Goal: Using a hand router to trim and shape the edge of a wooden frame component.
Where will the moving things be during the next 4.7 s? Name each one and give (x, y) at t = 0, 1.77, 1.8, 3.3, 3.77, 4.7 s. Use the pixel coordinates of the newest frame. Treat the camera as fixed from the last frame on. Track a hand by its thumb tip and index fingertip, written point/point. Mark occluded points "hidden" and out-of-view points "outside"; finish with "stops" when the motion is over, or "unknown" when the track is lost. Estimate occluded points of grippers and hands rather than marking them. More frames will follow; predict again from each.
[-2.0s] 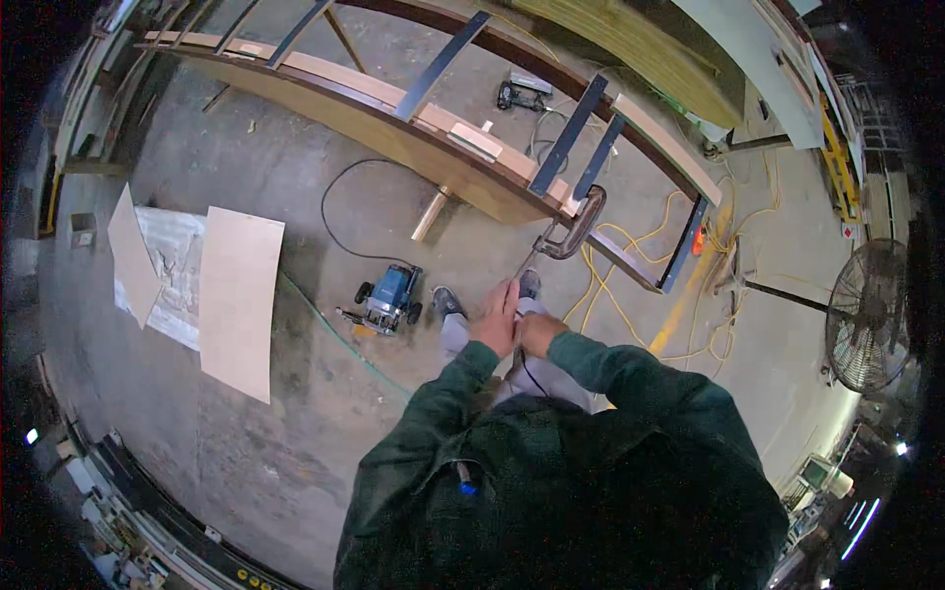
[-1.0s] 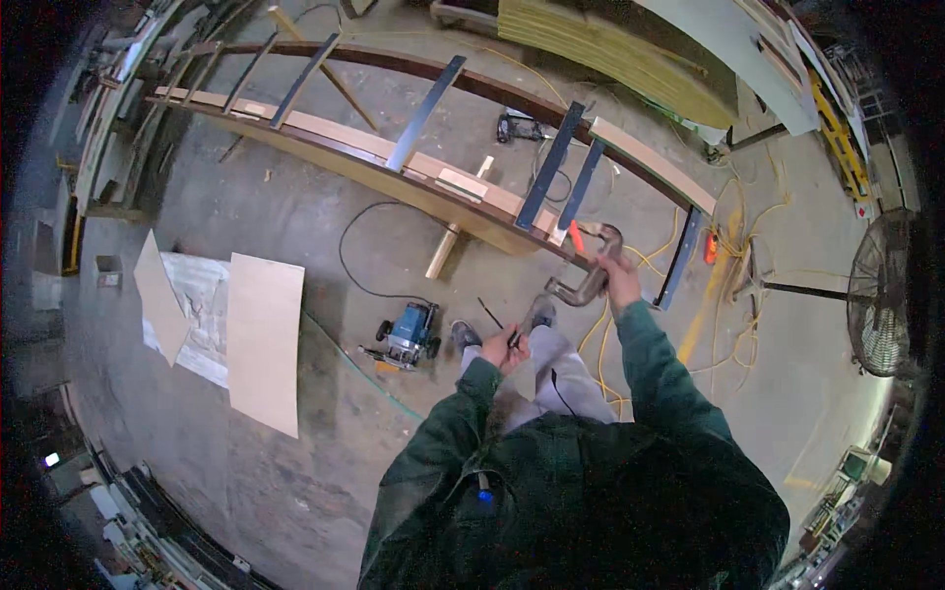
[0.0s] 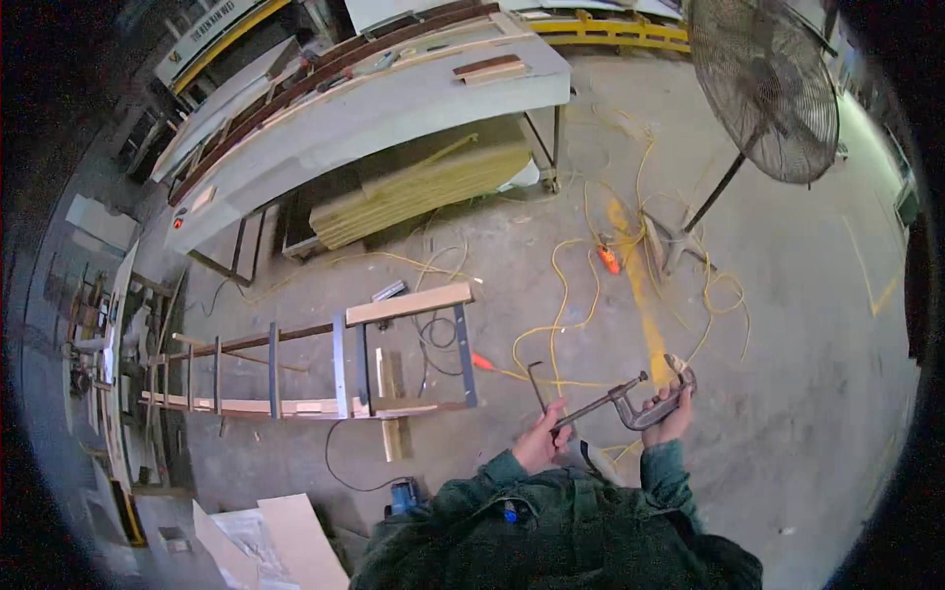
dark steel C-clamp: (654, 409) (520, 58) (520, 58) hidden hidden hidden
long dark wooden frame with cross braces: (273, 369) (273, 369) (273, 369) (273, 369) (273, 369) (241, 391)
left hand: (551, 408)/(566, 399) (444, 79)/(444, 83) (440, 88)/(440, 92) (306, 288)/(309, 296) (250, 343)/(255, 349) (249, 396)/(252, 388)
right hand: (691, 385)/(675, 383) (532, 51)/(530, 54) (529, 54)/(527, 56) (328, 213)/(326, 213) (296, 244)/(299, 244) (242, 335)/(249, 340)

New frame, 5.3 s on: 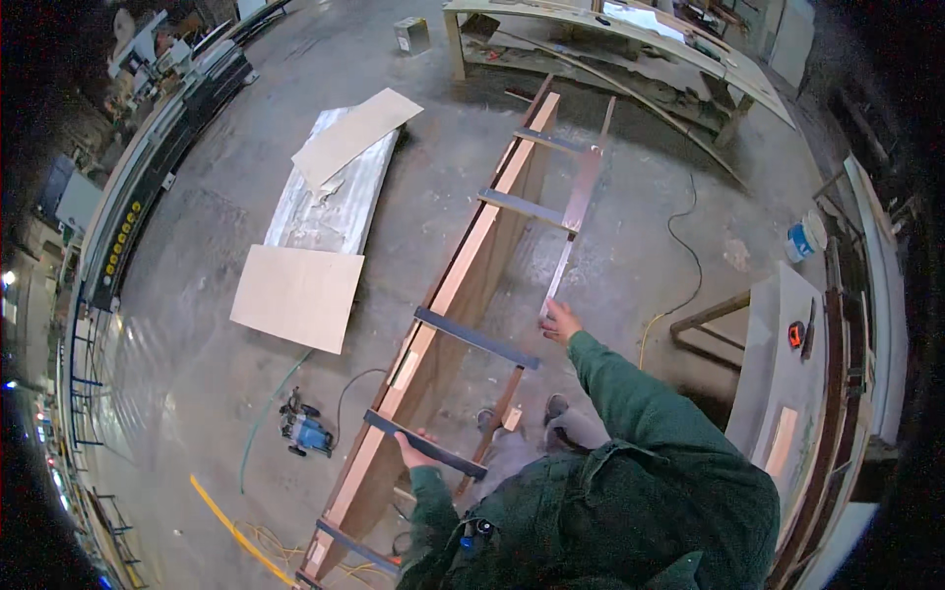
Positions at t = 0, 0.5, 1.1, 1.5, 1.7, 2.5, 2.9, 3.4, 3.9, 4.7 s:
long dark wooden frame with cross braces: (452, 391) (434, 414) (457, 358) (449, 376) (454, 382) (474, 362) (466, 376) (471, 366) (473, 356) (446, 367)
left hand: (391, 436)/(411, 432) (382, 437)/(406, 441) (406, 376)/(427, 382) (400, 388)/(421, 393) (405, 391)/(425, 396) (411, 395)/(426, 400) (425, 400)/(436, 404) (428, 395)/(438, 403) (453, 390)/(449, 397) (570, 457)/(553, 481)
right hand: (546, 301)/(554, 302) (530, 310)/(531, 313) (557, 244)/(557, 250) (544, 263)/(543, 268) (546, 268)/(547, 271) (548, 263)/(553, 266) (554, 271)/(553, 275) (556, 264)/(558, 267) (561, 258)/(561, 265) (586, 264)/(590, 275)

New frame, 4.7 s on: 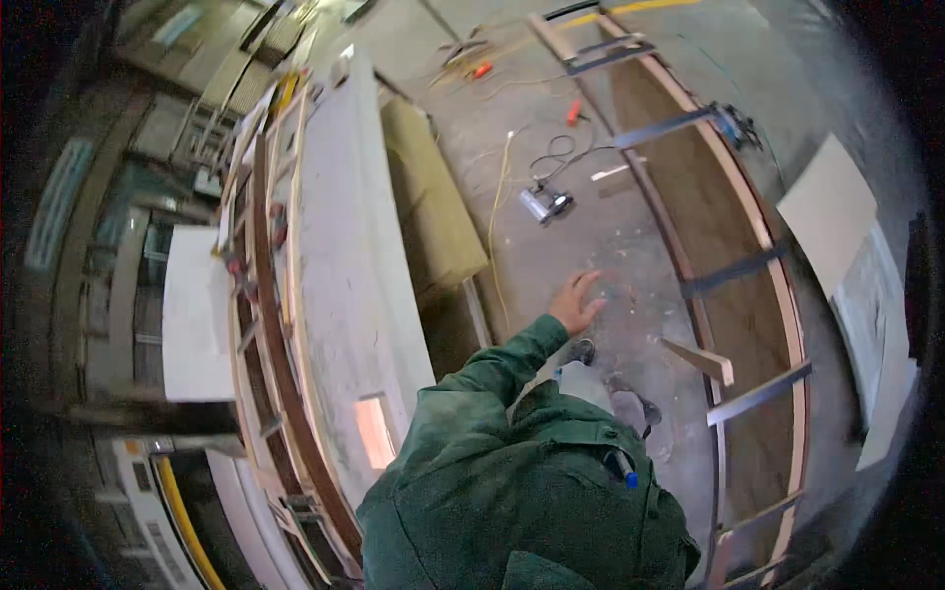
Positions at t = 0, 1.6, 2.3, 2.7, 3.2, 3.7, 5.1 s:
small metal try square: hidden (319, 192) (342, 178) (468, 185) (608, 459) (682, 544) (768, 523)
left hand: (606, 304)/(602, 273) (323, 198)/(317, 199) (340, 183)/(339, 190) (464, 178)/(472, 179) (602, 449)/(607, 447) (686, 540)/(694, 539) (762, 524)/(770, 518)
right hand: (670, 478)/(662, 472) (647, 338)/(640, 344) (607, 384)/(622, 386) (579, 385)/(596, 384) (612, 476)/(614, 463) (682, 557)/(679, 549) (751, 567)/(764, 575)

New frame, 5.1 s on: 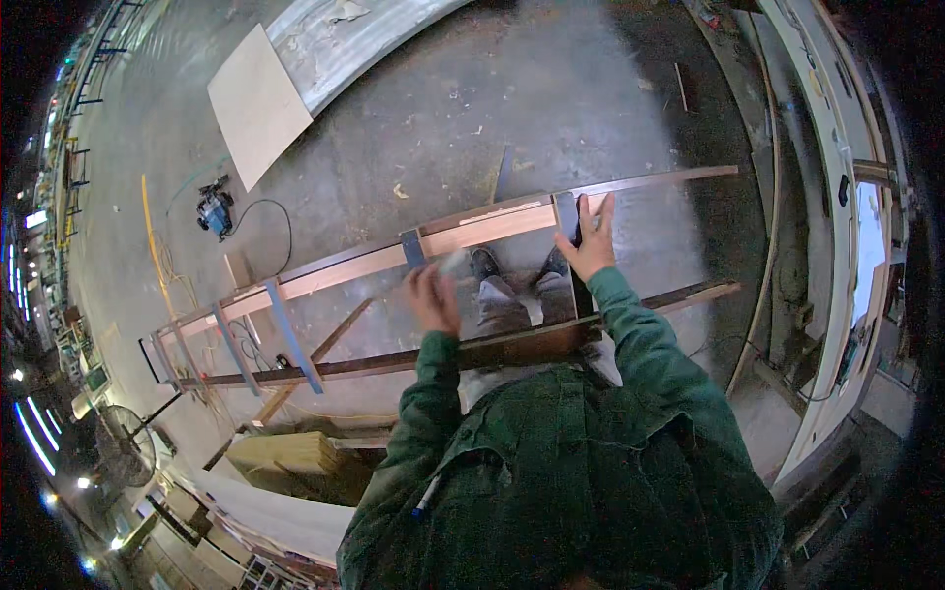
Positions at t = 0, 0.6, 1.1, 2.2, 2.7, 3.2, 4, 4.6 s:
small metal try square: (450, 263) (540, 215) (541, 212) (537, 210) (531, 214) (548, 216) (573, 282) (632, 294)
left hand: (446, 278)/(436, 269) (516, 230)/(499, 207) (499, 243)/(478, 203) (498, 243)/(473, 214) (498, 241)/(476, 214) (497, 242)/(474, 213) (498, 239)/(473, 211) (501, 234)/(470, 198)
right hand: (557, 236)/(587, 194) (555, 219)/(551, 206) (555, 218)/(552, 204) (552, 217)/(549, 201) (546, 220)/(539, 202) (565, 241)/(568, 215) (579, 290)/(573, 275) (627, 294)/(626, 282)

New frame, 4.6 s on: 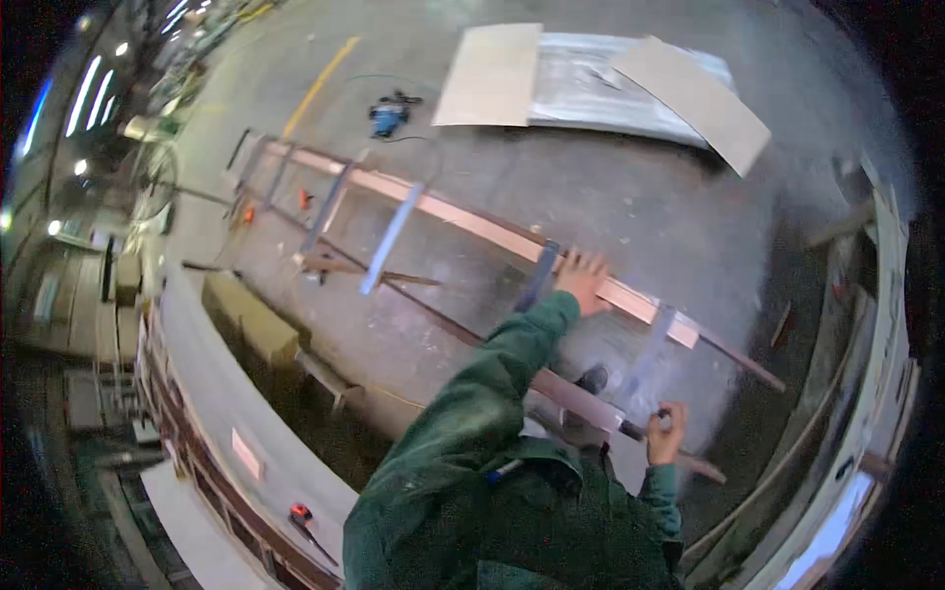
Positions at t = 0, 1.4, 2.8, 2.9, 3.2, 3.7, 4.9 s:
small metal try square: (660, 419) (339, 533) hidden hidden hidden hidden hidden
left hand: (608, 305)/(609, 263) (340, 529)/(333, 531) (438, 426)/(451, 412) (449, 436)/(464, 425) (529, 506)/(547, 502) (668, 526)/(679, 517) (743, 429)/(739, 414)
right hand: (656, 417)/(663, 407) (427, 466)/(421, 458) (492, 505)/(501, 503) (496, 510)/(504, 509) (553, 527)/(556, 525) (593, 567)/(595, 567) (777, 378)/(778, 374)

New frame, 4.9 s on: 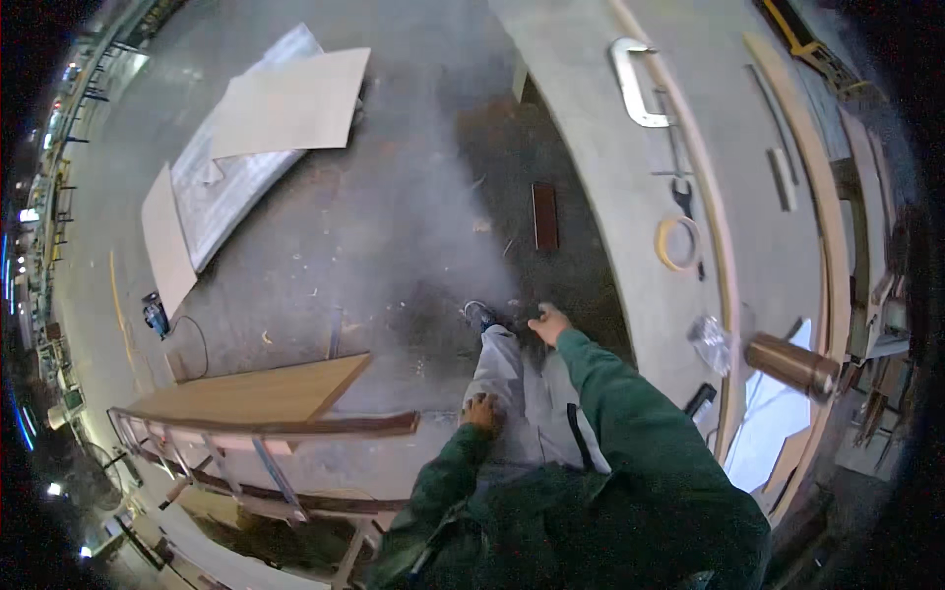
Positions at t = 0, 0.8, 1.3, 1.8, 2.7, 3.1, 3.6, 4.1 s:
short dark brown wood block: (545, 217) (549, 210) (446, 240) (399, 359) (353, 471) (334, 432) stops
white C-clamp: (631, 84) (631, 84) (631, 84) (634, 83) (612, 92) (298, 319) (302, 423) (312, 422)
left hand: (504, 412)/(495, 395) (508, 378)/(494, 374) (444, 306)/(441, 300) (424, 363)/(434, 333) (350, 472)/(359, 456) (330, 432)/(326, 421) (321, 446)/(321, 424) (317, 447)/(321, 423)
right hand: (531, 322)/(543, 305) (538, 242)/(561, 228) (486, 289)/(479, 299) (661, 126)/(664, 118) (625, 79)/(621, 79) (303, 312)/(315, 303) (286, 397)/(298, 389) (297, 400)/(308, 386)

